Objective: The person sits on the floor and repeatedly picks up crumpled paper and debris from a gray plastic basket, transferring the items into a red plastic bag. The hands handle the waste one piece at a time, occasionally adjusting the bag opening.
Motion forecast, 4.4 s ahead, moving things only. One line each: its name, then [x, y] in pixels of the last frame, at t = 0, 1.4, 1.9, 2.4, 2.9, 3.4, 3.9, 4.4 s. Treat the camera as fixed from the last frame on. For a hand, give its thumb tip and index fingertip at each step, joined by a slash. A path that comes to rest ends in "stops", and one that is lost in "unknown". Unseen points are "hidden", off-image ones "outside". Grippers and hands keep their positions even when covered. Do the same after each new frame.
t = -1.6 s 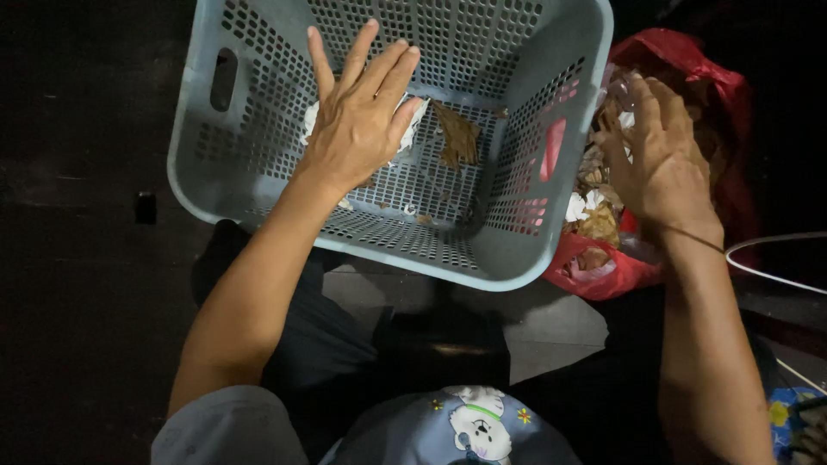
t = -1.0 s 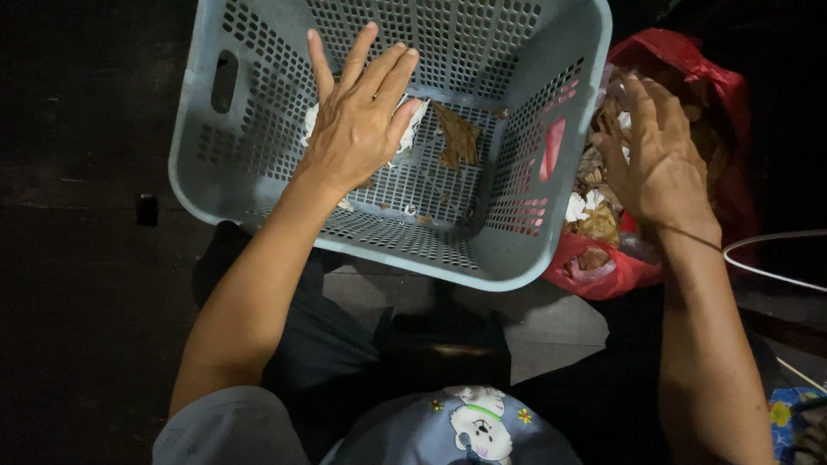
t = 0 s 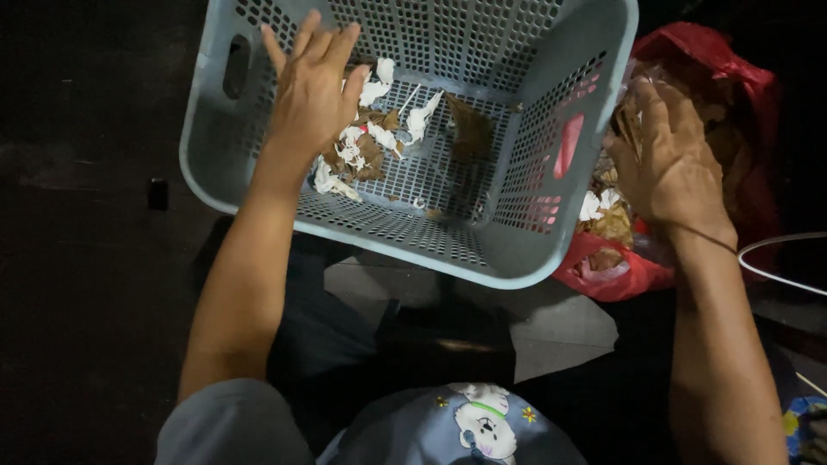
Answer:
small crumpled white tissue: hidden [333, 103] [456, 137] [500, 175] [500, 179] [526, 162] hidden hidden
left hand: [365, 66]/[355, 30] [366, 133]/[361, 108] [425, 152]/[449, 137] [469, 187]/[495, 174] [473, 193]/[503, 180] [468, 166]/[489, 130] [440, 125]/[447, 80] [436, 124]/[441, 79]
right hand: [610, 143]/[639, 81] [583, 156]/[612, 96] [556, 171]/[574, 115] [520, 188]/[520, 152] [514, 190]/[513, 169] [542, 173]/[546, 155] [647, 144]/[661, 127] [692, 149]/[708, 140]

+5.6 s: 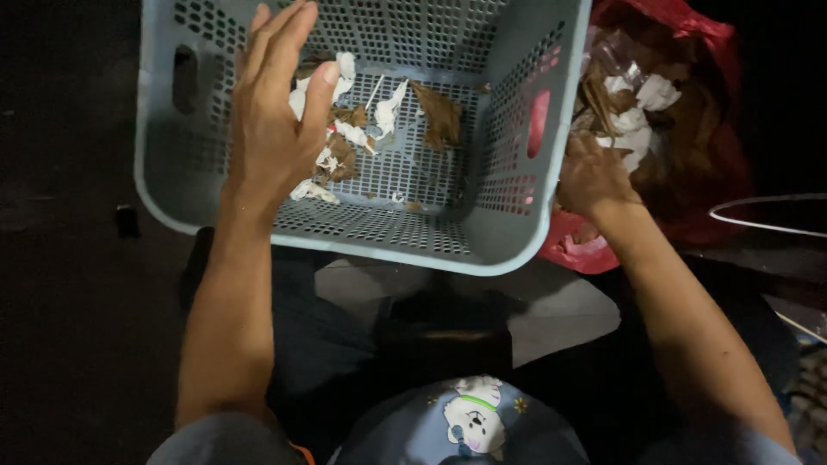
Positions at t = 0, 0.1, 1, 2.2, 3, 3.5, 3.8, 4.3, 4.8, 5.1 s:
left hand: [325, 71]/[311, 11] [328, 75]/[316, 18] [346, 76]/[331, 24] [347, 81]/[340, 30] [354, 82]/[346, 34] [357, 85]/[350, 42] [358, 86]/[351, 40] [361, 93]/[356, 48] [469, 253]/[458, 193] [466, 279]/[477, 248]
right hand: [561, 174]/[553, 145] [556, 175]/[546, 145] [578, 198]/[564, 186] [598, 180]/[609, 168] [600, 218]/[574, 226] [666, 192]/[671, 188] [607, 187]/[617, 144] [612, 179]/[631, 175] [582, 180]/[582, 183] [571, 193]/[571, 194]

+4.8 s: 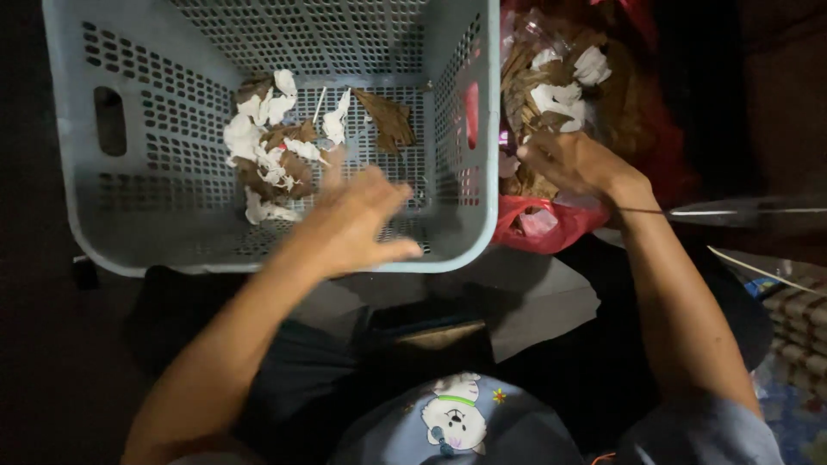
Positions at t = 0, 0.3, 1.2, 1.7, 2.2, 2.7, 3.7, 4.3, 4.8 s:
red plastic bag of waste: [579, 119] [579, 119] [585, 153] [585, 172] [576, 179] [567, 175] [587, 181] [579, 179] [574, 175]
left hand: [425, 250]/[407, 193] [435, 275]/[441, 244] [430, 269]/[430, 248] [430, 272]/[429, 246] [473, 277]/[447, 251] [510, 320]/[509, 304] [505, 316]/[525, 322] [494, 310]/[511, 316] [482, 310]/[498, 316]
right hand: [526, 162]/[528, 165] [516, 176]/[519, 177] [514, 239]/[505, 240] [532, 291]/[517, 296] [559, 157]/[573, 136] [537, 127]/[542, 79] [628, 82]/[677, 28] [508, 195]/[499, 169] [521, 195]/[521, 172]

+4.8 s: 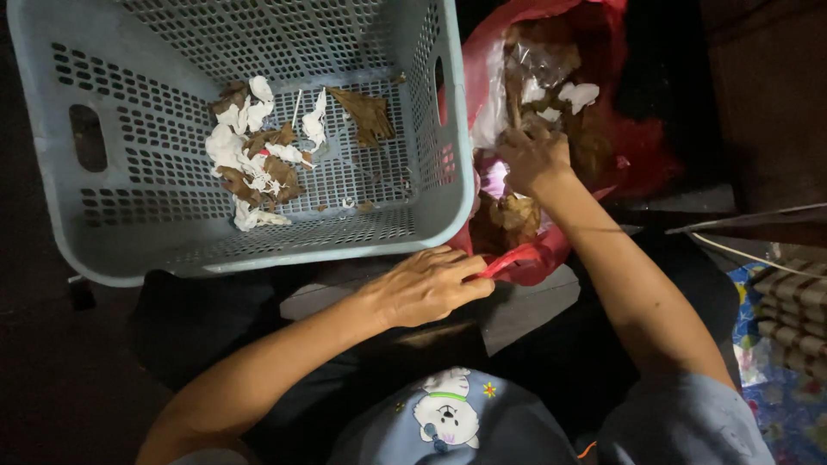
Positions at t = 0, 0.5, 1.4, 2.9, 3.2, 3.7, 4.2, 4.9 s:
left hand: [472, 285]/[488, 288] [480, 291]/[485, 293] [483, 292]/[478, 293] [481, 292]/[476, 292] [482, 293]/[476, 294] [485, 296]/[475, 295] [482, 300]/[476, 297] [479, 287]/[485, 285]
right hand: [505, 175]/[503, 153] [482, 178]/[474, 148] [497, 204]/[490, 157] [554, 153]/[561, 149] [545, 164]/[556, 164] [493, 202]/[499, 176] [481, 191]/[501, 177] [494, 186]/[508, 167]

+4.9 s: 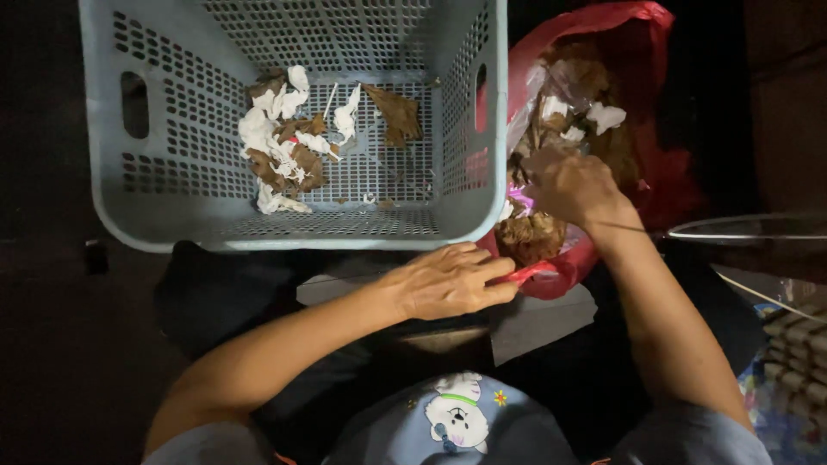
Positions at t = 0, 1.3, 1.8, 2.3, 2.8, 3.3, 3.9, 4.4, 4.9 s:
ragged crumpled white tissue: [286, 160] [286, 160] [286, 160] [284, 140] [286, 146] [341, 153] [404, 170] [420, 173] [427, 155]
left hand: [502, 291]/[508, 290] [282, 139]/[270, 113] [282, 169]/[287, 160] [281, 191]/[296, 174] [280, 181]/[286, 176] [300, 158]/[322, 155] [361, 171]/[398, 163] [376, 173]/[419, 160] [385, 171]/[422, 157]
right hand: [520, 196]/[535, 179] [513, 157]/[511, 99] [501, 165]/[497, 112] [507, 169]/[499, 113] [506, 164]/[502, 110] [487, 181]/[478, 130] [454, 195]/[447, 142] [446, 193]/[449, 180] [442, 179]/[447, 123]

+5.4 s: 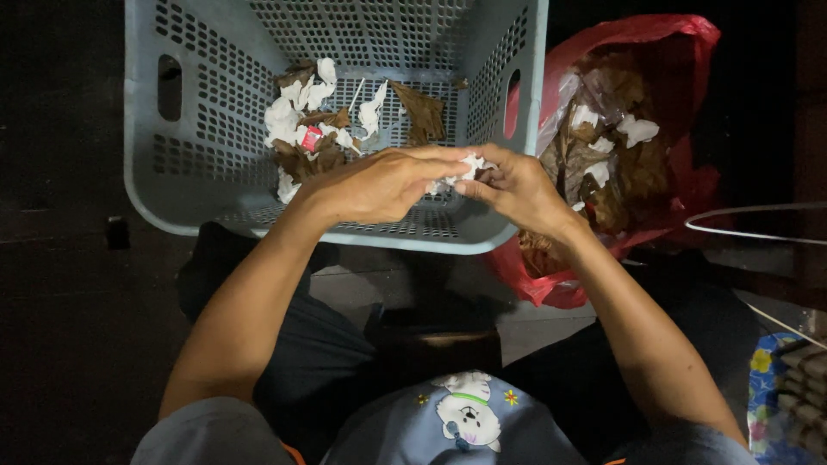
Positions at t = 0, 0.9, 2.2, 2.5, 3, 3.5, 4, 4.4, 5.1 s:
ragged crumpled white tissue: [463, 172] [578, 112] [552, 205] stops
left hand: [426, 182]/[469, 167] [407, 127]/[412, 62] [398, 114]/[394, 49] [393, 114]/[389, 47] [390, 112]/[386, 47] [388, 111]/[384, 45] [390, 116]/[388, 55] [408, 130]/[408, 88] [404, 152]/[404, 137]
right hand: [452, 191]/[452, 147] [577, 126]/[597, 105] [580, 141]/[620, 76] [571, 140]/[609, 72] [567, 148]/[593, 84] [561, 153]/[585, 87] [553, 158]/[571, 91] [543, 156]/[563, 96] [541, 166]/[551, 118]

